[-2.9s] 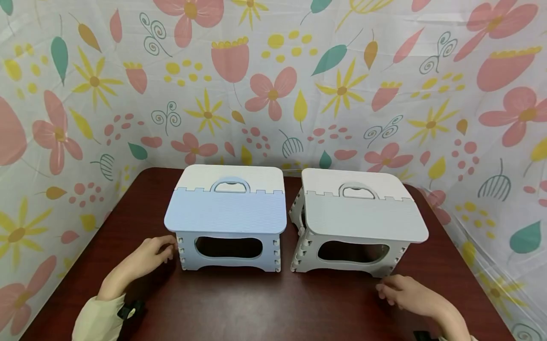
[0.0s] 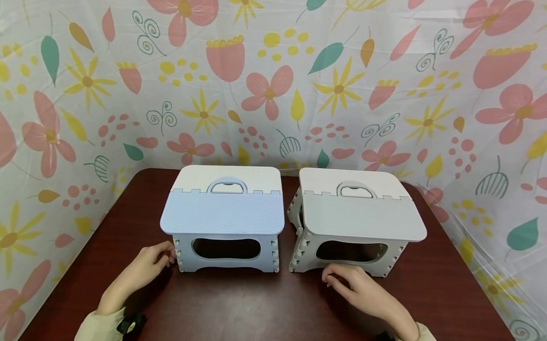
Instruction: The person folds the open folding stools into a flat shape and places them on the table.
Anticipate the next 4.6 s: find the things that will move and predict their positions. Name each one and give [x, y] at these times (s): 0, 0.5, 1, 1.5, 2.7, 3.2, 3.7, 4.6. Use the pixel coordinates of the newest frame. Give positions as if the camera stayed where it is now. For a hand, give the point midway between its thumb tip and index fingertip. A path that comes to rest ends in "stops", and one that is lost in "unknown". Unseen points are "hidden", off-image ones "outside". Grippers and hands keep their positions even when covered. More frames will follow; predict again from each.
left hand: [180, 256] [179, 259] [180, 260] [183, 256] [195, 250] [196, 247] [197, 248] [204, 250]
right hand: [333, 281] [327, 281] [322, 279] [315, 279] [299, 271] [297, 268] [290, 267] [284, 258]

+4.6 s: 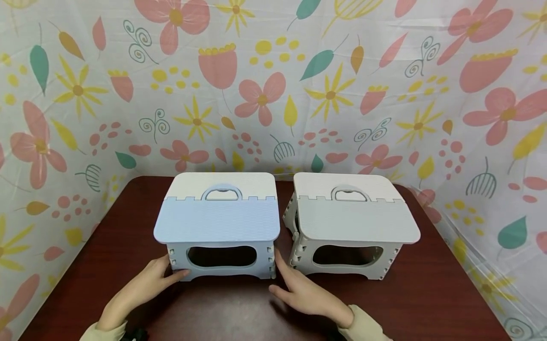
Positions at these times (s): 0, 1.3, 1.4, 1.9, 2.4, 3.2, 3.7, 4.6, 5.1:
right hand: [280, 264] [270, 253] [269, 253] [267, 254] [265, 255] [264, 257] [263, 259] stops

